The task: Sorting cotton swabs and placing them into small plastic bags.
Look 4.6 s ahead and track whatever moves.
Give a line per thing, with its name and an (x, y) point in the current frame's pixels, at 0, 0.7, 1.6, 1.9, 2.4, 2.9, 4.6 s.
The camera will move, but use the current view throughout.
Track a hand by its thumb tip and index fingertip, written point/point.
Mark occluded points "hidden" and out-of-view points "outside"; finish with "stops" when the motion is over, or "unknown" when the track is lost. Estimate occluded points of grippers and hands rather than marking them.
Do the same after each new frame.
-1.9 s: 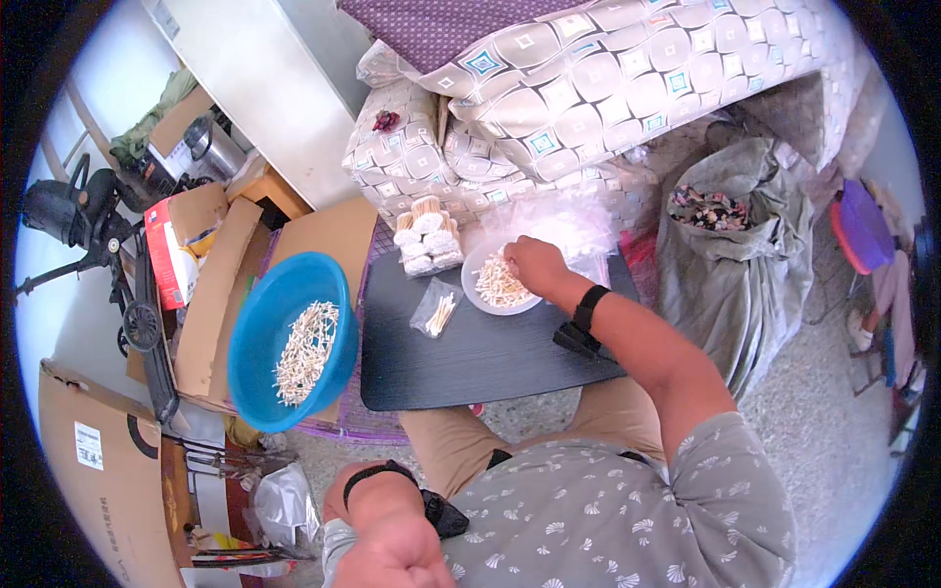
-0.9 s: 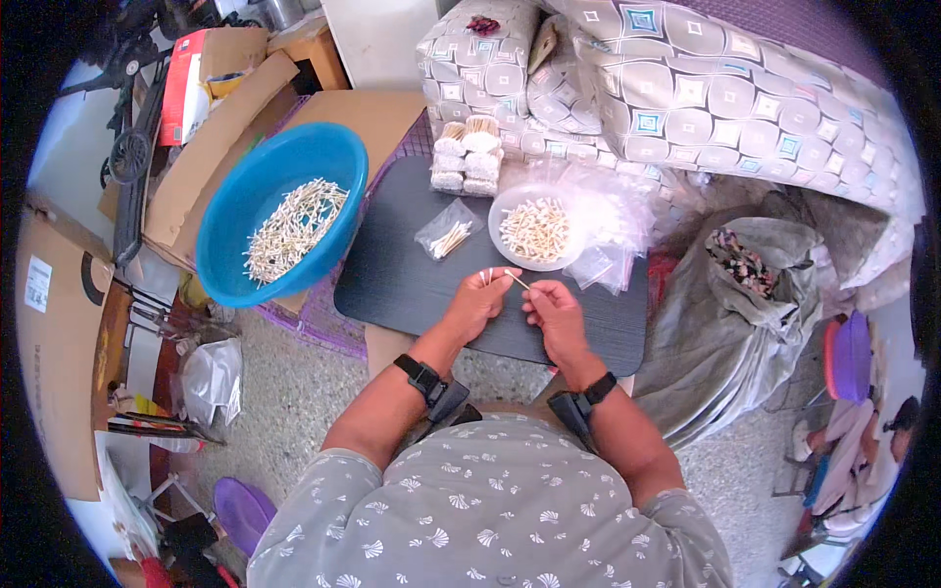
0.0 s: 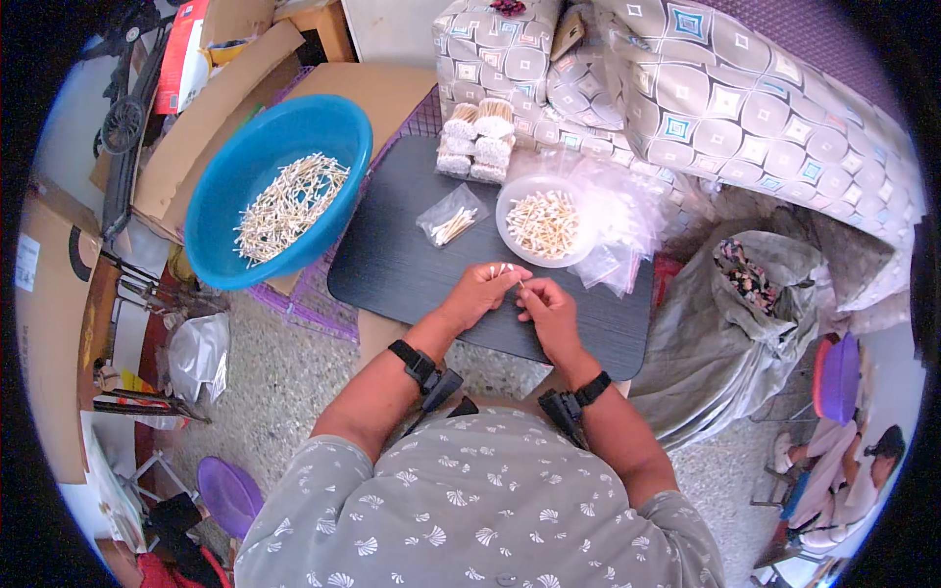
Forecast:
small bunch of cotton swabs: (497, 270) (495, 270) (502, 272) (503, 275) (502, 270) (492, 242) (488, 256)
left hand: (518, 274)/(528, 278) (516, 273)/(525, 276) (522, 275)/(534, 280) (522, 280)/(534, 282) (519, 272)/(528, 280) (490, 246)/(497, 262) (497, 258)/(502, 264)
right hand: (523, 292)/(520, 290) (529, 290)/(530, 288) (522, 294)/(517, 294) (518, 296)/(516, 295) (519, 295)/(518, 291) (631, 556)/(619, 557) (582, 219)/(588, 216)

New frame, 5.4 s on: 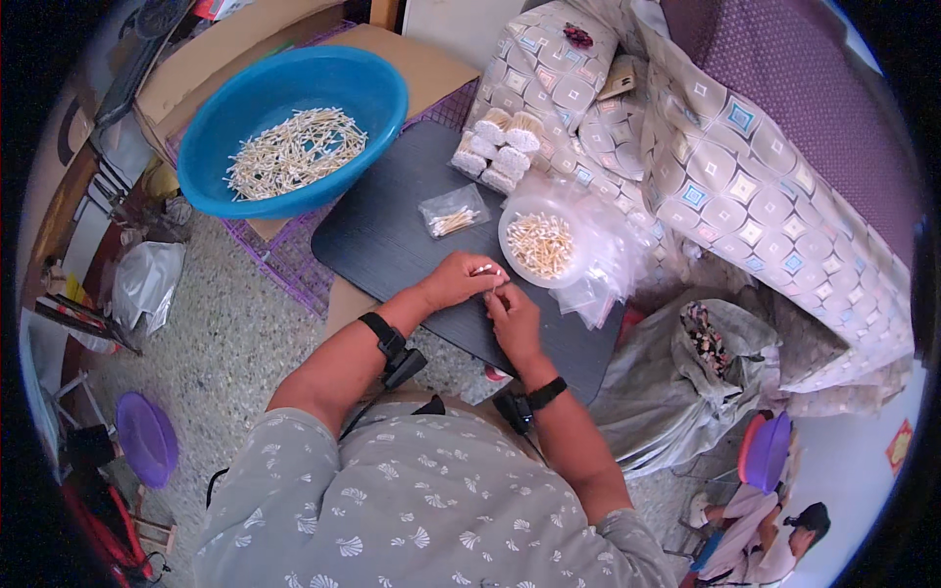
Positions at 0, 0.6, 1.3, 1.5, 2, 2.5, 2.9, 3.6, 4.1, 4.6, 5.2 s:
cotton swab: hidden hidden hidden hidden hidden hidden hidden hidden (521, 282) (507, 292) (504, 295)
right hand: (488, 297)/(494, 298) (493, 294)/(495, 295) (501, 293)/(501, 296) (496, 295)/(497, 298) (490, 299)/(493, 298) (498, 301)/(500, 299) (538, 232)/(541, 224) (536, 213)/(541, 210) (536, 289)/(535, 287) (519, 298)/(517, 299) (506, 296)/(506, 292)

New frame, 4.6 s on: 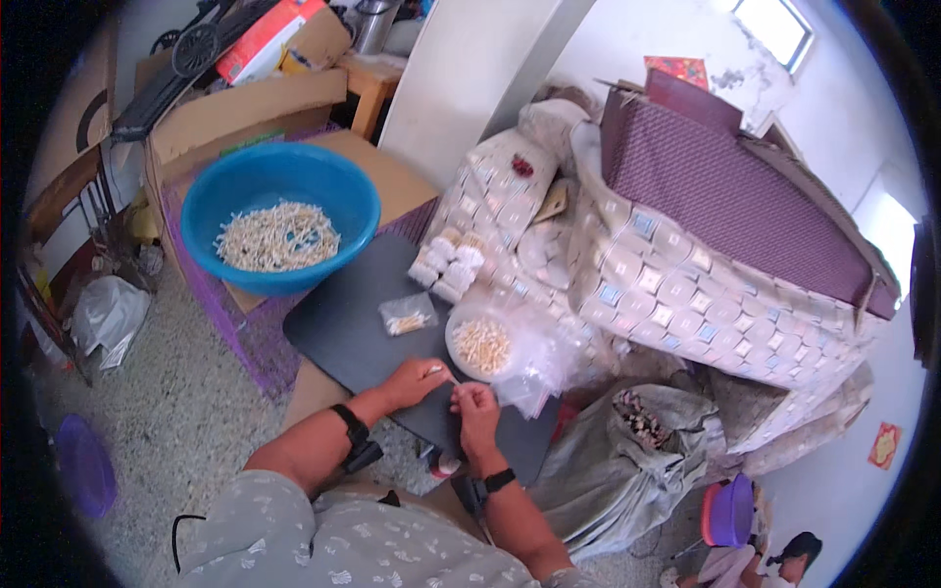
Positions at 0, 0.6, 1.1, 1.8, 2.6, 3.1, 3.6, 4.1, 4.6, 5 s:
left hand: (448, 374)/(446, 378) (449, 374)/(446, 376) (452, 380)/(448, 380) (454, 393)/(446, 388) (451, 376)/(455, 378) (445, 358)/(446, 371) (446, 361)/(446, 369) (450, 368)/(451, 373) (445, 359)/(449, 367) (449, 372)/(450, 375)
right hand: (465, 388)/(463, 389) (453, 386)/(453, 383) (466, 388)/(468, 384) (461, 387)/(458, 384) (443, 390)/(450, 393) (444, 391)/(450, 391) (502, 362)/(503, 358) (503, 335)/(503, 331) (476, 365)/(472, 367) (446, 390)/(446, 390)

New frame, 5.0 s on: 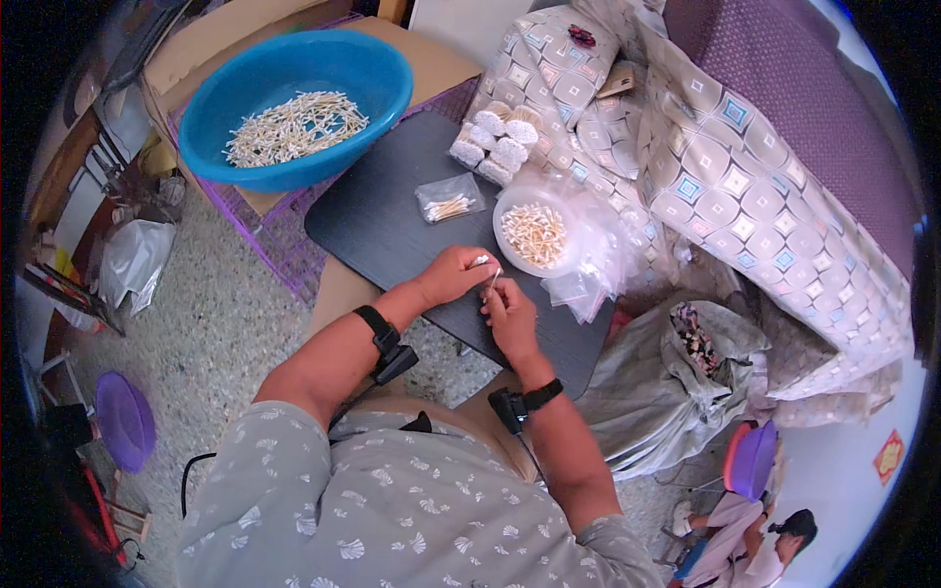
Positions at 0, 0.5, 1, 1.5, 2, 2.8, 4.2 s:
small bunch of cotton swabs: (479, 262) (482, 264) (480, 266) (479, 258) (473, 261) (470, 244) (470, 249)
cotton swab: (494, 281) (494, 281) (508, 288) (503, 282) (488, 279) (472, 271) hidden
left hand: (495, 269)/(495, 273) (494, 276)/(491, 275) (493, 278)/(490, 279) (494, 267)/(498, 270) (489, 270)/(494, 272) (478, 249)/(480, 261) (484, 259)/(487, 262)

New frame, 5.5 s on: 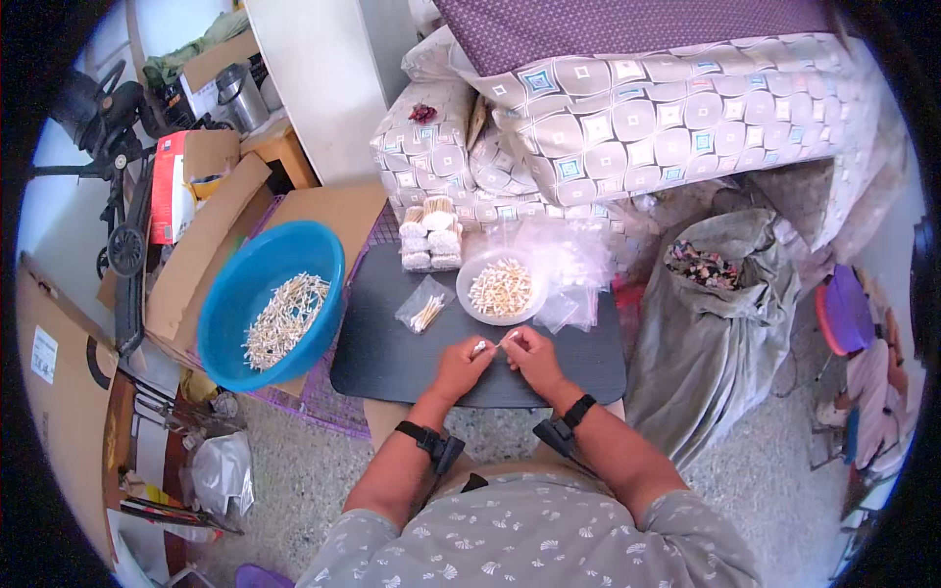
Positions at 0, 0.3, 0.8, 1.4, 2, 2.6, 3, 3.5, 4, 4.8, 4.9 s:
small bunch of cotton swabs: (479, 347) (469, 333) (469, 338) (469, 333) (466, 330) (473, 331) (472, 328) (471, 329) (476, 335) stops
cotton swab: (506, 340) (501, 336) (489, 346) (484, 346) hidden hidden hidden hidden hidden hidden hidden
cotton swab: hidden hidden hidden hidden hidden hidden (518, 242) (496, 337) (498, 341) (506, 335) (506, 337)
left hand: (491, 350)/(488, 347) (485, 335)/(487, 334) (486, 339)/(492, 337) (480, 334)/(487, 341) (475, 327)/(485, 328) (482, 329)/(490, 333) (481, 326)/(489, 328) (484, 328)/(488, 328) (491, 337)/(492, 338) stops
right hand: (504, 344)/(504, 343) (500, 337)/(500, 341) (491, 353)/(497, 350) (492, 353)/(500, 346) (520, 298)/(520, 292) (512, 276)/(512, 272) (515, 248)/(516, 248) (501, 348)/(499, 347) (493, 345)/(498, 345) (504, 339)/(505, 340) (503, 339)/(504, 341)

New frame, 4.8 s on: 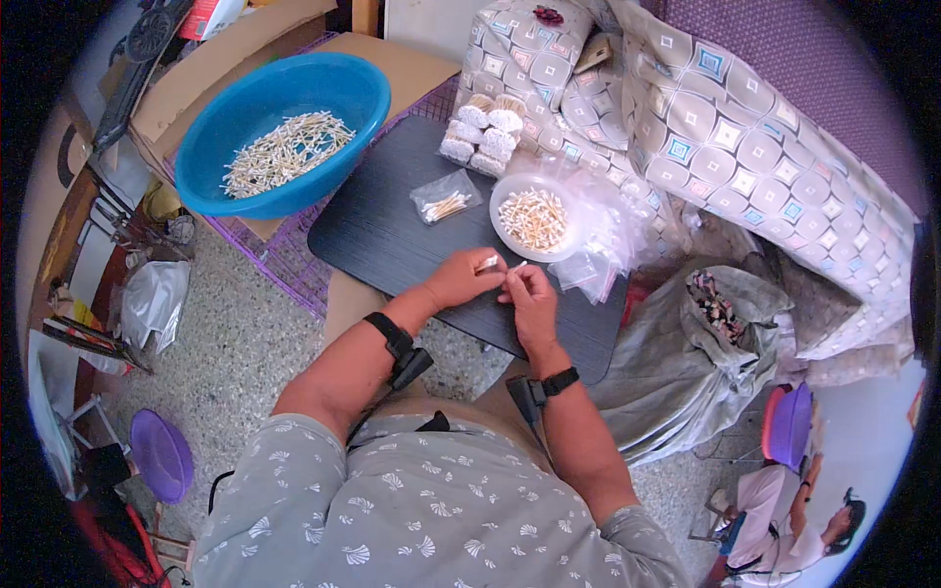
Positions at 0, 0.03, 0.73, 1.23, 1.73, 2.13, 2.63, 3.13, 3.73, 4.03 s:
small clear plastic bag of cotton swabs: (444, 200) (444, 200) (444, 200) (444, 200) (444, 200) (444, 200) (444, 200) (445, 220) (435, 252) (431, 254)
small bunch of cotton swabs: (488, 263) (487, 259) (479, 254) (475, 244) (487, 274) (498, 284) (487, 280) stops
cotton swab: (513, 272) (513, 274) (494, 273) (479, 269) hidden hidden hidden hidden hidden hidden
left hand: (500, 278)/(498, 275) (500, 272)/(499, 270) (495, 261)/(499, 264) (487, 249)/(488, 265) (490, 295)/(485, 288) (489, 306)/(491, 291) (468, 254)/(468, 243) (424, 239)/(429, 227) (436, 213)/(448, 209) (433, 220)/(442, 217)
right hand: (510, 275)/(510, 276) (509, 275)/(509, 277) (492, 279)/(497, 281) stops

